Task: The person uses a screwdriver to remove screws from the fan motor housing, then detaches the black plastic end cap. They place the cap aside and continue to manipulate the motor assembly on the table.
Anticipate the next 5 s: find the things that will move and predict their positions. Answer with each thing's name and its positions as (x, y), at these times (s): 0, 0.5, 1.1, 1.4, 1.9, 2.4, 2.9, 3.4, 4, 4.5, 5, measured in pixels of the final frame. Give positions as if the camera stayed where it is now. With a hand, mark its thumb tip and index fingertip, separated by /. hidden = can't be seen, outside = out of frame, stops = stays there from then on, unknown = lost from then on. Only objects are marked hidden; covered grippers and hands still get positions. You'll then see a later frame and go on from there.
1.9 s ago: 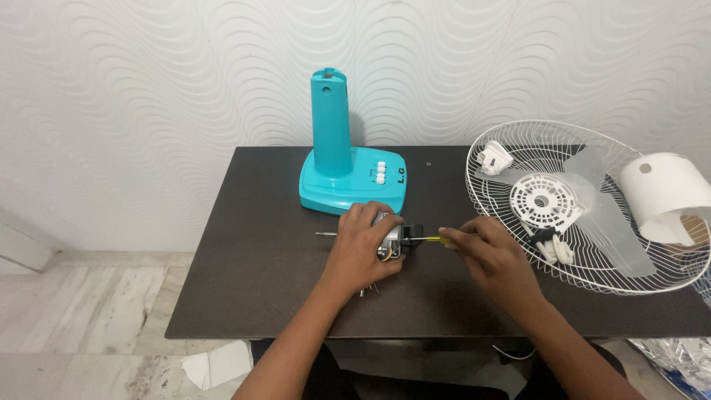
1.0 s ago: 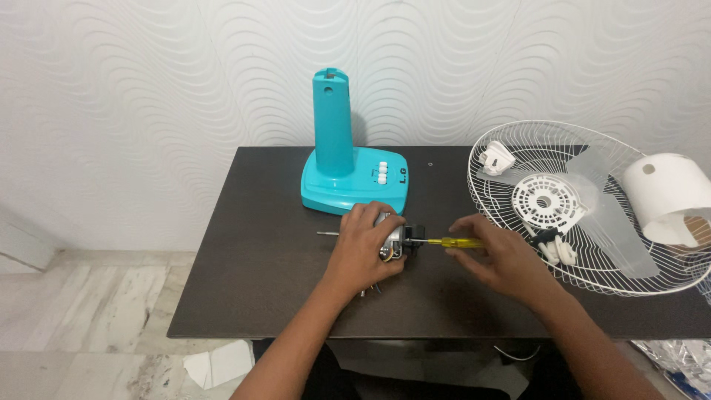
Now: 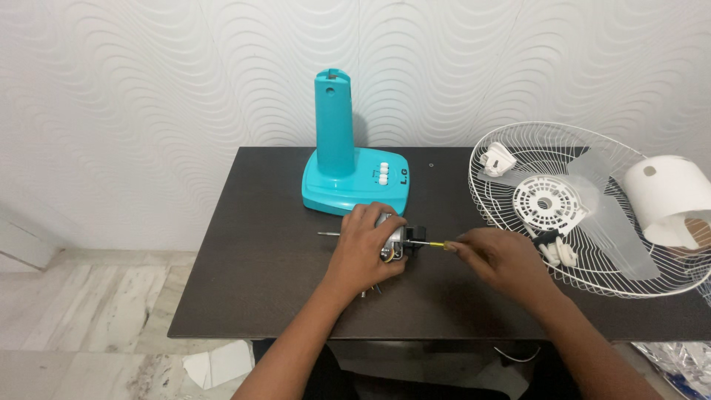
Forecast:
right hand: (452, 249)/(459, 249) (449, 254)/(454, 242) (444, 257)/(447, 243) (443, 248)/(450, 249) (442, 250)/(450, 249) (443, 257)/(444, 247) (439, 259)/(442, 243) (438, 262)/(440, 249) stops

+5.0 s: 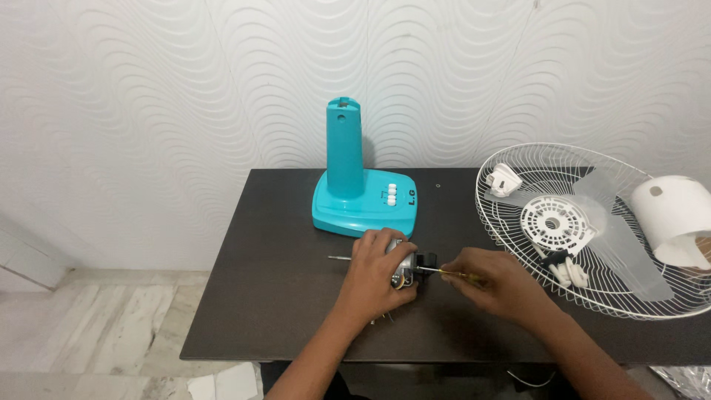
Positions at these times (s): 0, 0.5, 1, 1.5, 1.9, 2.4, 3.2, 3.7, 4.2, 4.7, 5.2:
yellow-handled screwdriver: (452, 273) (451, 273) (451, 280) (451, 283) stops
right hand: (447, 282)/(447, 271) (449, 282)/(448, 272) (447, 286)/(447, 278) (447, 292)/(452, 282) (447, 295)/(452, 282) (445, 293)/(445, 279) (439, 292)/(440, 273) (443, 294)/(442, 277) (443, 295)/(441, 284) stops

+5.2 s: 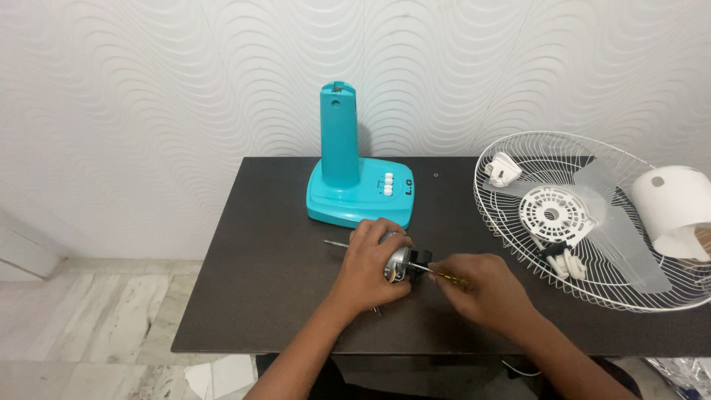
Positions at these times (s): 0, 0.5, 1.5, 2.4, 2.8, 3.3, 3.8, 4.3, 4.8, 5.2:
silver fan motor with black gearbox: (393, 259) (394, 257) (394, 261) (373, 262) (352, 259) (347, 259) (343, 258) (349, 260) stops
yellow-handled screwdriver: (441, 274) (444, 275) (445, 277) (455, 252) (453, 252) (448, 255) (421, 261) (413, 263) (414, 267) (413, 272)
left hand: (404, 284)/(408, 246) (406, 281)/(408, 244) (403, 285)/(406, 249) (388, 286)/(380, 244) (358, 282)/(355, 240) (355, 283)/(349, 237) (353, 280)/(350, 236) (358, 283)/(362, 242) stops
right hand: (435, 281)/(434, 272) (450, 290)/(439, 269) (435, 282)/(432, 272) (458, 253)/(447, 245) (454, 253)/(445, 245) (448, 256)/(440, 247) (427, 274)/(421, 256) (421, 270)/(410, 260) (423, 272)/(414, 263) (423, 276)/(408, 266)

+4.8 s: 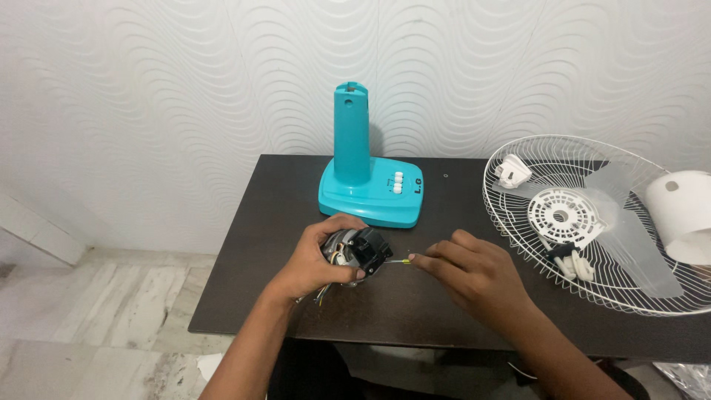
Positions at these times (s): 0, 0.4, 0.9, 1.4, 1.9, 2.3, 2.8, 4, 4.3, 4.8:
silver fan motor with black gearbox: (353, 254) (354, 255) (358, 256) (357, 253) (360, 251) (362, 254) (366, 260) (384, 261) stops
yellow-handled screwdriver: (417, 262) (415, 267) (412, 276) (416, 269) (414, 273) (413, 280) (418, 288) (432, 267) stops
left hand: (359, 276)/(367, 235) (359, 279)/(367, 238) (362, 280)/(368, 239) (365, 277)/(369, 235) (367, 274)/(370, 233) (370, 278)/(373, 239) (373, 284)/(378, 247) (391, 288)/(395, 248) stops
right hand: (426, 267)/(416, 258) (425, 272)/(411, 261) (412, 285)/(411, 268) (413, 276)/(411, 264) (415, 287)/(409, 269) (412, 291)/(408, 275) (412, 294)/(408, 285) (431, 276)/(428, 264) stops

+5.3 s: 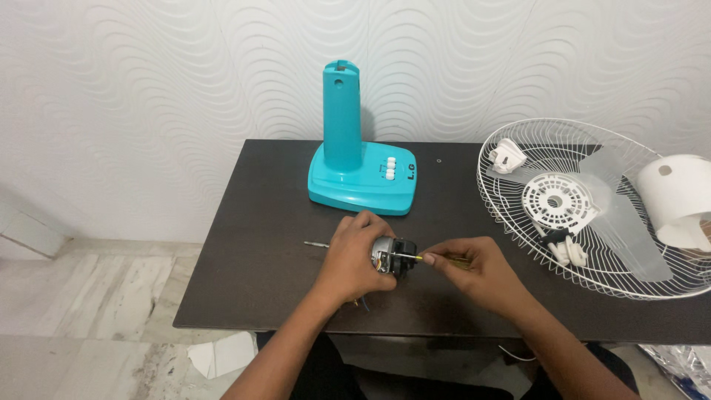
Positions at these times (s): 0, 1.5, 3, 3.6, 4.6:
silver fan motor with black gearbox: (381, 254) (367, 228) (361, 229) (361, 229) (367, 239)
yellow-handled screwdriver: (431, 260) (468, 239) (461, 233) stops
black gearbox cap with white pin: (557, 237) (557, 237) (557, 237) (556, 237) (508, 238)
left hand: (389, 280)/(389, 243) (356, 228)/(349, 188) (344, 228)/(345, 212) (345, 230)/(348, 216) (395, 255)/(353, 214)
right hand: (431, 261)/(424, 258) (459, 253)/(454, 240) (555, 254)/(548, 225) (554, 266)/(537, 229) (529, 259)/(506, 220)

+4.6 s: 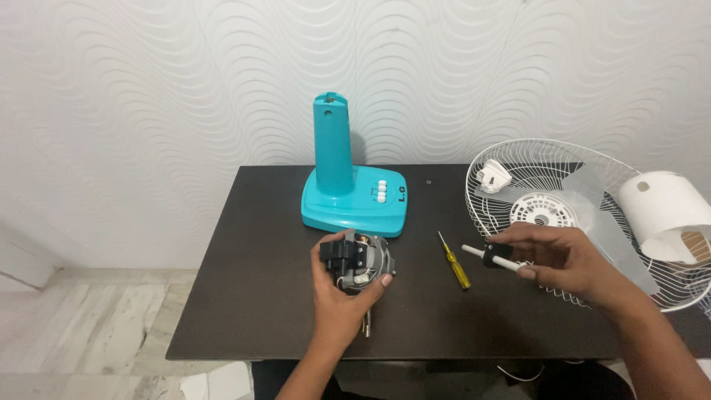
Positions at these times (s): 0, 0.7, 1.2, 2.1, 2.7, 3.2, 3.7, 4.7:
silver fan motor with black gearbox: (359, 261) (353, 266) (348, 294) (354, 280) (360, 286) (356, 282) (357, 283) (356, 276)
black gearbox cap with white pin: (497, 257) (448, 271) (454, 278) (429, 290) (400, 300) (398, 291) (395, 298) (383, 295)
left hand: (387, 276)/(345, 236) (375, 296)/(345, 228) (370, 305)/(372, 313) (370, 295)/(381, 303) (375, 303)/(373, 322) (371, 297)/(366, 312) (372, 299)/(369, 308) (371, 297)/(369, 295)
right hand: (518, 276)/(495, 238) (468, 284)/(444, 254) (483, 292)/(452, 260) (457, 283)/(428, 276) (420, 282)/(399, 292) (420, 266)/(398, 280) (413, 275)/(393, 288) (396, 278)/(381, 286)

